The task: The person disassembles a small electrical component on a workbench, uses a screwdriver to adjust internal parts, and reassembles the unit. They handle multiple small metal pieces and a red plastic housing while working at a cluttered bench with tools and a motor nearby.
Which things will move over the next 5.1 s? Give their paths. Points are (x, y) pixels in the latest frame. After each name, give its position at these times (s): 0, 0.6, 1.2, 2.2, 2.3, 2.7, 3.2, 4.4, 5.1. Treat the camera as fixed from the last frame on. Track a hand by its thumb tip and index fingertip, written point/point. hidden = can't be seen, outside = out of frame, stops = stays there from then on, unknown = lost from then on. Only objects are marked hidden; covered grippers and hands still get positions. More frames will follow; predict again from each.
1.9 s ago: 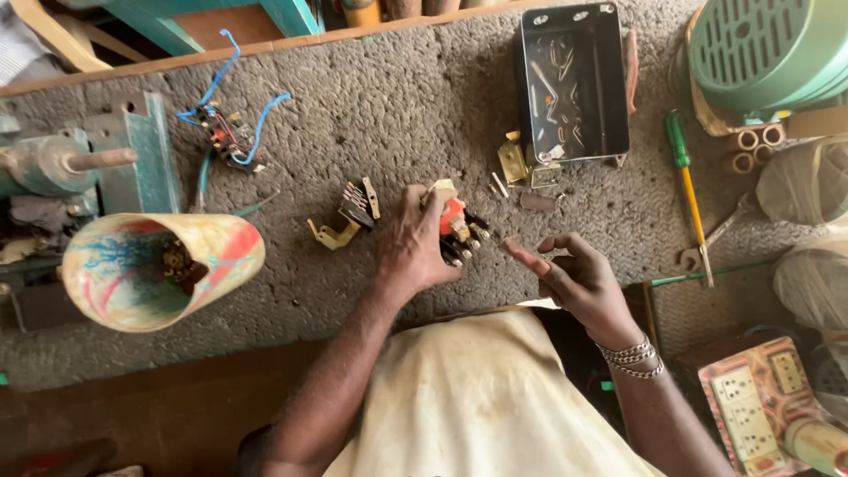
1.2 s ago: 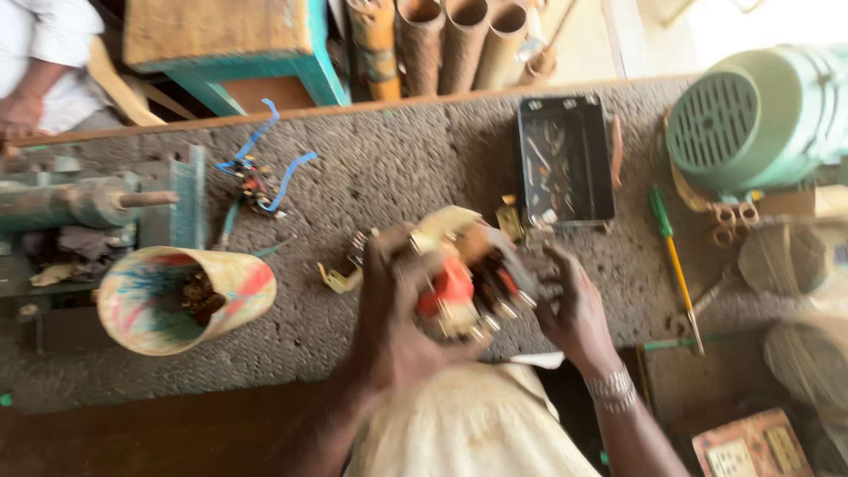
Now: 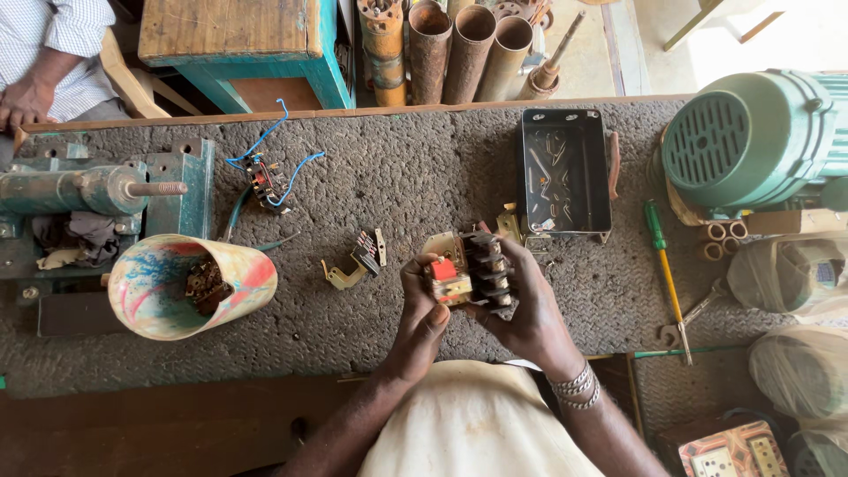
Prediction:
contactor body with red coil: (466, 270) (506, 299) (444, 302) (470, 301) (471, 303) (496, 337) (513, 364) (435, 274) (454, 261)
reddish-brown folded sandpaper: (482, 228) (482, 228) (482, 228) (482, 228) (482, 228) (482, 228) (482, 228) (482, 228) (488, 254)
left hand: (442, 312)/(432, 255) (438, 294)/(455, 280) (426, 299)/(434, 296) (445, 300)/(444, 295) (443, 299)/(447, 296) (466, 310)/(462, 302) (482, 351)/(479, 336) (422, 282)/(420, 279) (440, 275)/(436, 266)
right hand: (463, 313)/(499, 230) (526, 344)/(512, 251) (481, 310)/(472, 252) (476, 302)/(476, 285) (482, 305)/(478, 288) (506, 313)/(514, 293) (526, 348)/(544, 324) (478, 281)/(476, 265) (470, 294)/(478, 264)

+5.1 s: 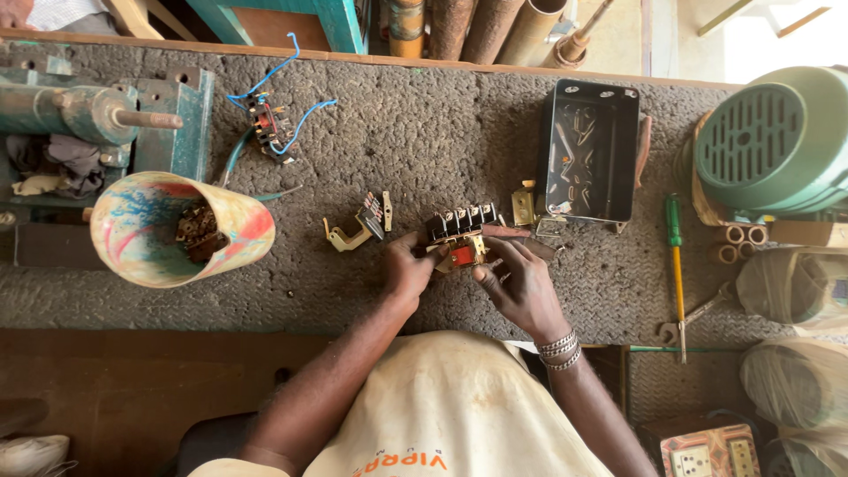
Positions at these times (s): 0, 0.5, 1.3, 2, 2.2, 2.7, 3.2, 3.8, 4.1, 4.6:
contactor body with red coil: (462, 236) (453, 239) (436, 184) (440, 174) stops
black contact carrier with brass bracket: (358, 224) (358, 224) (357, 214) (427, 276) (449, 283) (487, 305) (439, 248) (469, 255) (477, 253) (479, 244)
small flat metal bar: (387, 211) (387, 211) (387, 211) (387, 211) (387, 211) (402, 204) (515, 274) (499, 278) (489, 280) (475, 284)
reddish-brown folded sandpaper: (505, 232) hidden hidden (530, 215) stops
left hand: (444, 249)/(442, 239) (433, 258)/(416, 248) (381, 234)/(355, 203) (432, 306)/(412, 248) (445, 310)/(426, 261) (462, 351)/(464, 265) (433, 286)/(448, 234) (458, 285)/(478, 227) (460, 282)/(487, 232) (468, 248)/(483, 246)
right hand: (478, 271)/(489, 242) (495, 248)/(496, 210) (443, 210)/(437, 141) (400, 261)/(393, 228) (407, 269)/(398, 240) (394, 227)/(391, 214) (516, 289)/(504, 283) (488, 293)/(491, 266) (483, 299)/(485, 282) (479, 287)/(481, 288)

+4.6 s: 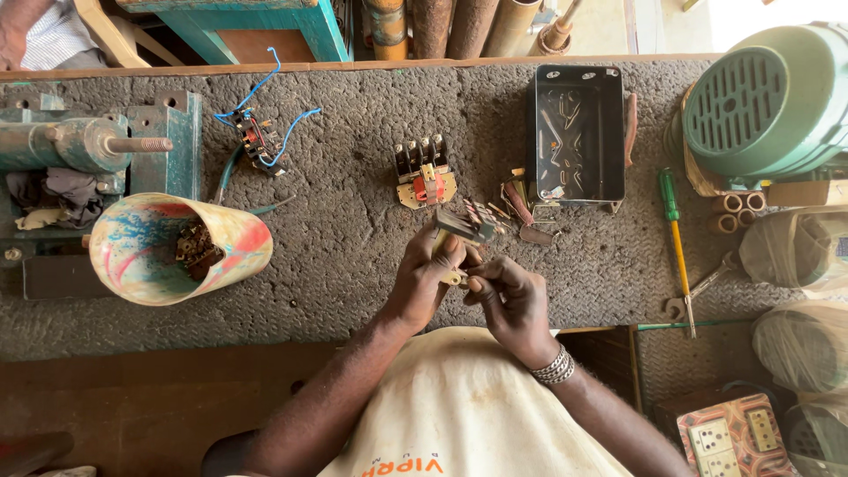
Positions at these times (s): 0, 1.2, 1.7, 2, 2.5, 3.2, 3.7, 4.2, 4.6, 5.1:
black contact carrier with brass bracket: (465, 236) (476, 229) (469, 226) (468, 233) (447, 223) (449, 232) (464, 234) (472, 238) (469, 244) (462, 252)
small flat metal bar: (466, 276) (483, 263) (473, 266) (482, 271) (455, 252) (423, 261) (431, 259) (444, 261) (450, 261) (458, 258)
thin brass pin: (498, 211) (498, 211) (498, 211) (498, 211) (498, 211) (515, 222) (530, 231) (473, 271) (479, 264) (484, 268)
left hand: (455, 241)/(471, 238) (464, 246)/(475, 232) (460, 239)/(468, 227) (463, 240)/(476, 234) (446, 259)/(430, 232) (427, 279)/(421, 245) (433, 277)/(432, 244) (438, 273)/(441, 240) (447, 270)/(445, 246) (460, 266)/(459, 247)
right hand: (472, 278)/(474, 279) (496, 263)/(498, 264) (476, 275)/(479, 267) (479, 276)/(484, 264) (464, 264)/(464, 255) (493, 231)/(499, 229) (536, 228)/(533, 220) (482, 274)/(489, 269) (491, 265)/(494, 261) (496, 262)/(498, 278)

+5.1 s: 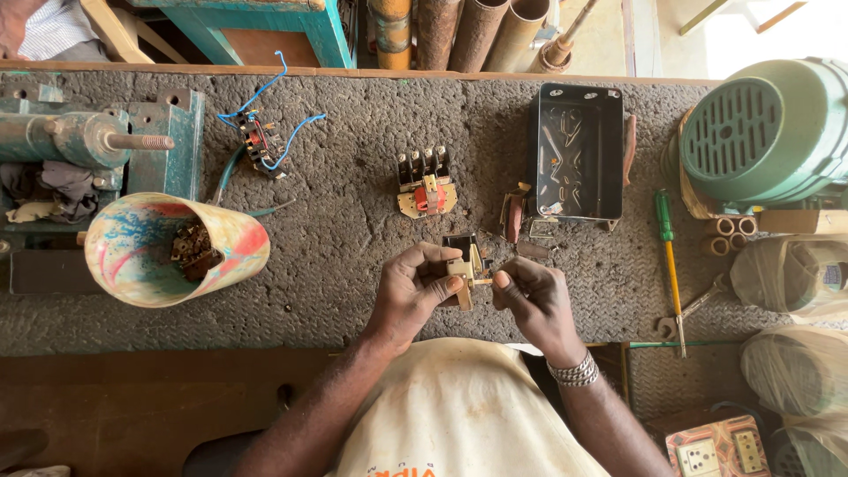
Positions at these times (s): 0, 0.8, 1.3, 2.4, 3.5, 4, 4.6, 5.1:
black contact carrier with brass bracket: (462, 265) (475, 267) (475, 257) (463, 243) (474, 250) (459, 254) (410, 257) (405, 265)
small flat metal bar: (458, 272) (482, 281) (482, 270) (476, 260) hidden hidden hidden hidden
thin brass pin: (482, 281) (494, 272) (495, 268) hidden hidden hidden hidden hidden
left hand: (460, 279)/(459, 260) (486, 291)/(480, 247) (487, 287)/(480, 241) (460, 256)/(459, 228) (459, 264)/(444, 216) (460, 294)/(442, 222) (404, 256)/(407, 251) (395, 255)/(397, 254)
right hand: (496, 276)/(496, 292) (495, 272)/(493, 285) (501, 270)/(492, 272) (471, 281)/(496, 242) (466, 262)/(484, 224) (491, 274)/(496, 248) (530, 241)/(533, 224) (503, 211)/(501, 188)

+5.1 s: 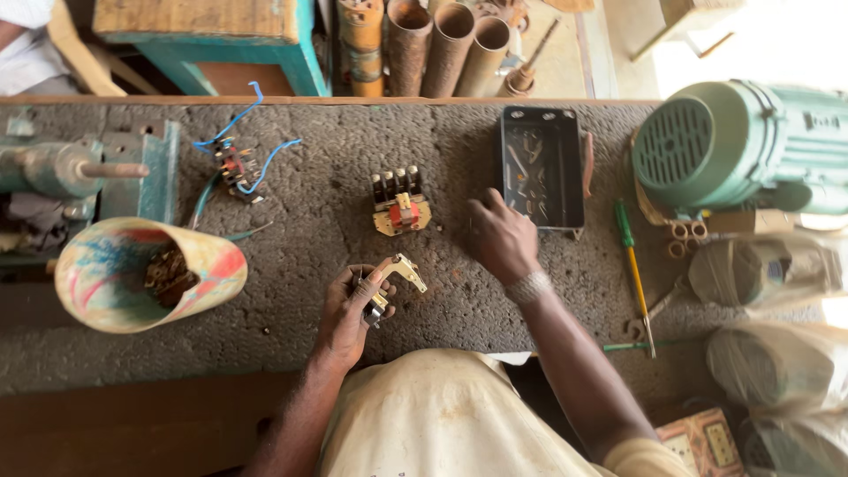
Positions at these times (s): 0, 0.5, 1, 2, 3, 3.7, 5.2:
black contact carrier with brass bracket: (386, 284) (389, 277) (398, 276) (386, 291) (403, 296) (421, 296) (430, 296)
brass cover plate with blue label: (500, 231) (511, 239) (613, 236) (454, 272) (465, 304) (461, 302) (441, 276)
reddish-brown folded sandpaper: (496, 246) (505, 258) (594, 263) stops
left hand: (375, 274)/(378, 273) (377, 263)/(380, 263) (389, 265)/(389, 265) (386, 285)/(385, 277) (419, 332)/(417, 276) (437, 330)/(440, 274) (401, 284)/(419, 271)
right hand: (478, 228)/(475, 206) (527, 253)/(529, 241) (619, 252)/(632, 246) (459, 293)/(461, 254) (464, 322)/(469, 284) (444, 318)/(461, 304) (494, 249)/(504, 245)

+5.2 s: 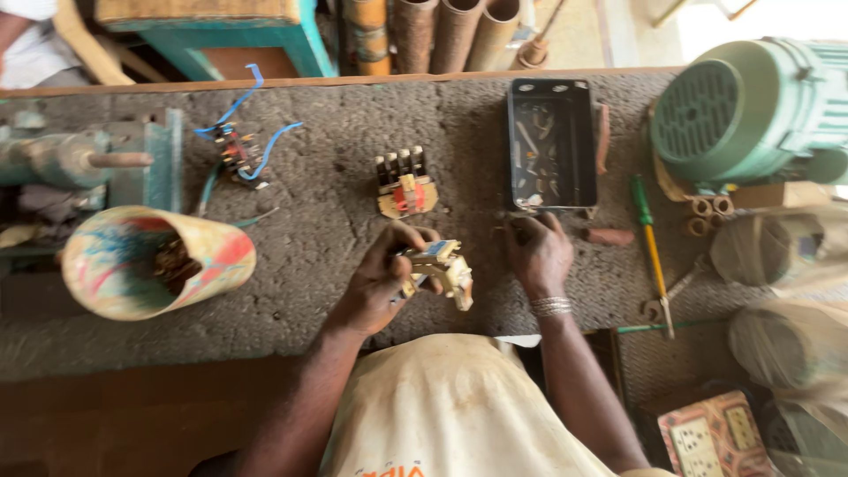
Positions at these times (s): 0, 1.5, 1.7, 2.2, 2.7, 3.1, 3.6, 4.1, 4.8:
black contact carrier with brass bracket: (431, 274) (423, 273) (420, 273) (426, 276) (422, 277) (418, 270) (410, 250) (406, 250) (418, 264)
brass cover plate with blue label: (439, 253) (450, 274) (449, 275) (453, 281) (448, 282) (444, 278) (432, 254) (428, 250) (440, 265)
left hand: (400, 263)/(420, 248) (451, 300)/(442, 250) (450, 308)/(442, 251) (457, 314)/(448, 259) (452, 313)/(443, 260) (445, 312)/(437, 251) (411, 274)/(429, 232) (414, 269)/(426, 229) (423, 286)/(431, 265)
right hand: (502, 225)/(514, 221) (494, 279)/(475, 264) (488, 291)/(467, 267) (479, 295)/(472, 273) (478, 290)/(469, 276) (467, 304)/(459, 267) (500, 260)/(490, 271) (494, 247)/(483, 243) (527, 265)/(518, 229)

